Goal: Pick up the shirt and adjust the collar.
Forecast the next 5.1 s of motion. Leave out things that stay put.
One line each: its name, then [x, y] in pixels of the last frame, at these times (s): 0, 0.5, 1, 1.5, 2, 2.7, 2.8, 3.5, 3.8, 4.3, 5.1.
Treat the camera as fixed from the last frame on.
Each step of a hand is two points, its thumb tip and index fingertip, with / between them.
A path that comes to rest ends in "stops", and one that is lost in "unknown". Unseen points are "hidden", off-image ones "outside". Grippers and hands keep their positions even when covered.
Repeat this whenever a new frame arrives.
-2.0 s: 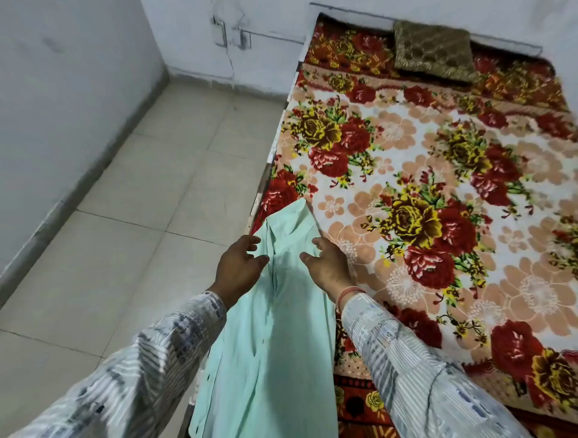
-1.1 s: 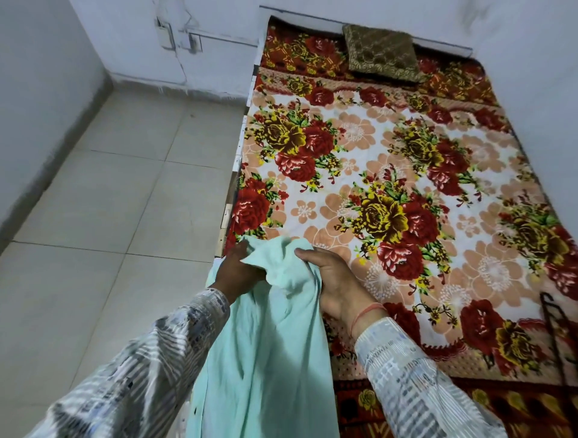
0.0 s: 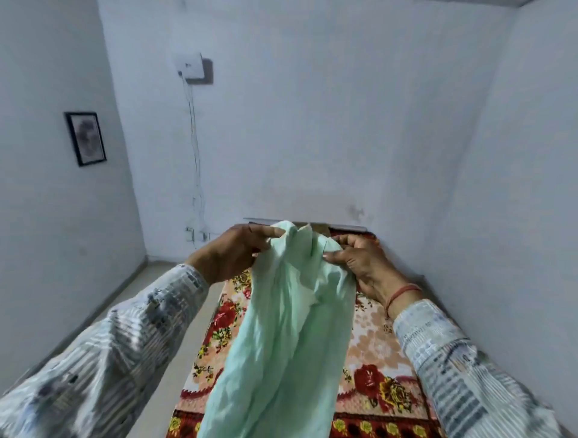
mint green shirt: [287, 361] [426, 391] [482, 429] outside outside outside outside outside [433, 437] outside outside
left hand: [272, 247]/[285, 241] [325, 201]/[305, 208] [370, 138]/[393, 144] [405, 179]/[353, 186] [323, 220]/[335, 203] [323, 176]/[326, 189] [355, 189]/[324, 192] [319, 156]/[322, 162] [347, 218]/[341, 168] [328, 131]/[324, 143] [284, 142]/[298, 153]
right hand: [323, 264]/[324, 251] [389, 198]/[398, 215] [422, 157]/[412, 176] [406, 155]/[378, 157] [433, 186]/[427, 193] [414, 159]/[421, 190] [425, 164]/[439, 196] [443, 180]/[435, 186] [485, 163]/[465, 174] [457, 173]/[449, 187] [439, 178]/[418, 184]

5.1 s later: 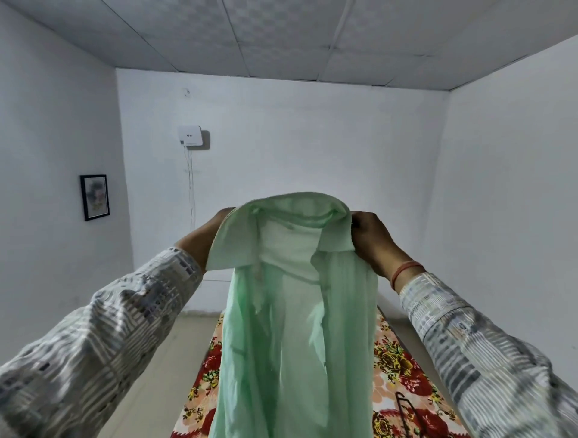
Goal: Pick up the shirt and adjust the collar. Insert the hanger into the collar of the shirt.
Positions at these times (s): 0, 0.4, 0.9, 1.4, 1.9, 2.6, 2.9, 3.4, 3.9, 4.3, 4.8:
mint green shirt: [298, 348] [302, 348] [298, 352] [293, 355] [285, 352] [297, 325] [284, 328] [286, 375] [285, 407] stops
left hand: [254, 211]/[264, 216] [273, 243]/[289, 216] [269, 197]/[257, 222] [254, 241]/[265, 225] [237, 239]/[236, 240] [258, 223]/[252, 240] [265, 266]/[263, 269] [270, 327]/[270, 332] [268, 365]/[265, 361] [306, 359]/[305, 355] [381, 398]/[381, 397]
right hand: [347, 228]/[337, 232] [351, 231]/[340, 228] [344, 226]/[336, 224] [339, 236]/[337, 227] [342, 234]/[338, 228] [340, 229]/[338, 223] [315, 267]/[313, 265] [307, 329]/[306, 332] [304, 356]/[308, 358] [325, 356]/[328, 354] [403, 413]/[407, 415]

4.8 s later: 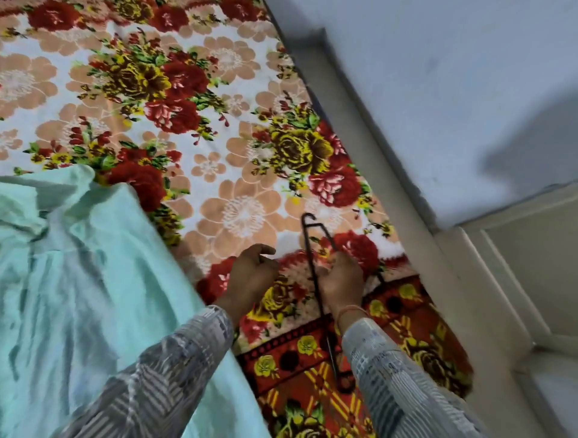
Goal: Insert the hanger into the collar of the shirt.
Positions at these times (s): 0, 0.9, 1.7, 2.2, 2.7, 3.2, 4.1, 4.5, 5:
mint green shirt: [77, 330] [77, 330] [96, 333] [54, 324] [43, 317] [60, 311] [66, 308] [71, 312] [76, 332]
black plastic hanger: [336, 289] [278, 248] [140, 234] [85, 242] [47, 217] [45, 222] [44, 221] [53, 184] [55, 180]
left hand: [280, 266]/[281, 260] [258, 257]/[256, 253] [32, 251]/[30, 232] outside/[7, 213] outside outside outside [22, 197]/outside [27, 306]/[23, 294]
right hand: [321, 272]/[327, 268] [318, 247]/[335, 237] [123, 220]/[132, 235] [39, 218]/[33, 228] [2, 207]/[6, 210] [85, 185]/[74, 178] [122, 159]/[121, 173] [49, 223]/[52, 195] [41, 311]/[42, 306]

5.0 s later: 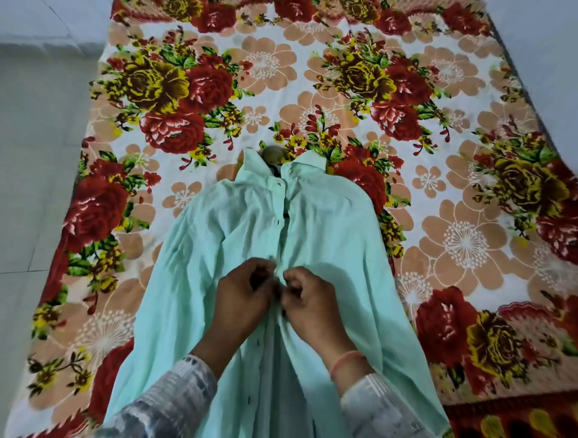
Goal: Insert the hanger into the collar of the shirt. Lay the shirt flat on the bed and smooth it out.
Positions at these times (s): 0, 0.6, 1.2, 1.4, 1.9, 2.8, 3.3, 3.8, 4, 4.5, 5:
mint green shirt: [274, 312] [273, 337] [278, 361] [277, 371] [272, 404] [274, 413] [276, 403] [285, 417] [290, 430] [288, 422] outside
left hand: [270, 280]/[270, 267] [313, 366]/[290, 347] [323, 410]/[301, 381] [314, 424]/[305, 412] outside outside outside outside outside outside outside
right hand: [283, 289]/[282, 283] [405, 329]/[409, 328] [410, 366]/[421, 368] [424, 382]/[429, 384] outside outside outside outside outside outside outside

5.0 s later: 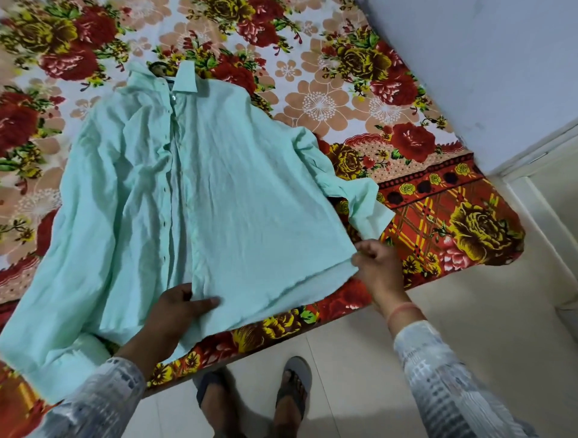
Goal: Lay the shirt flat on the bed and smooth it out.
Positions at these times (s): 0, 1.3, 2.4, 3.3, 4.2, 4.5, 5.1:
mint green shirt: [181, 208] [157, 207] [164, 213] [160, 196] [184, 210] [173, 212] [169, 221]
left hand: [222, 304]/[213, 302] outside [36, 367]/[52, 356] [34, 175]/[32, 157] [59, 346]/[74, 330] [42, 353]/[61, 351] [132, 292]/[126, 277]
right hand: [355, 263]/[349, 253] [135, 282]/[140, 257] [198, 339]/[190, 328] [102, 266]/[124, 264] [180, 358]/[190, 346] [187, 337]/[189, 332] [176, 271]/[185, 265]

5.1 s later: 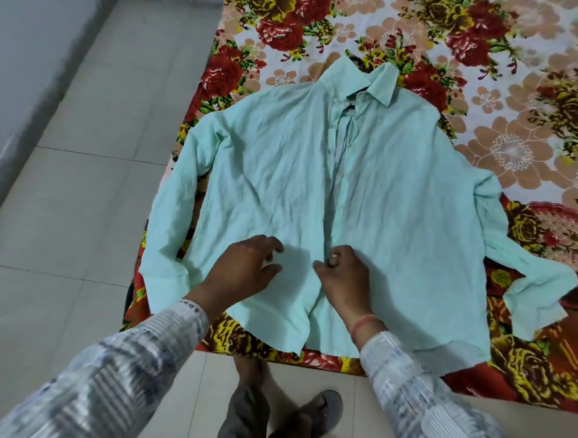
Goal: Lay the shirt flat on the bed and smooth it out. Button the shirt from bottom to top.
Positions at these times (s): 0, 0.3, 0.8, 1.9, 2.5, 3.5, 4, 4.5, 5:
left hand: [281, 269]/[280, 253] [286, 285]/[279, 263] [289, 274]/[286, 259] [301, 291]/[300, 276] [279, 297]/[284, 285] [320, 276]/[319, 284] [301, 335]/[289, 317] [331, 301]/[324, 285] [314, 298]/[314, 288]
right hand: [317, 265]/[325, 263] [318, 255]/[318, 258] [349, 251]/[345, 255] [325, 287]/[320, 287] [328, 288]/[326, 286] [323, 286]/[322, 282] [324, 286]/[321, 283] [326, 286]/[322, 281] [323, 298]/[320, 296]

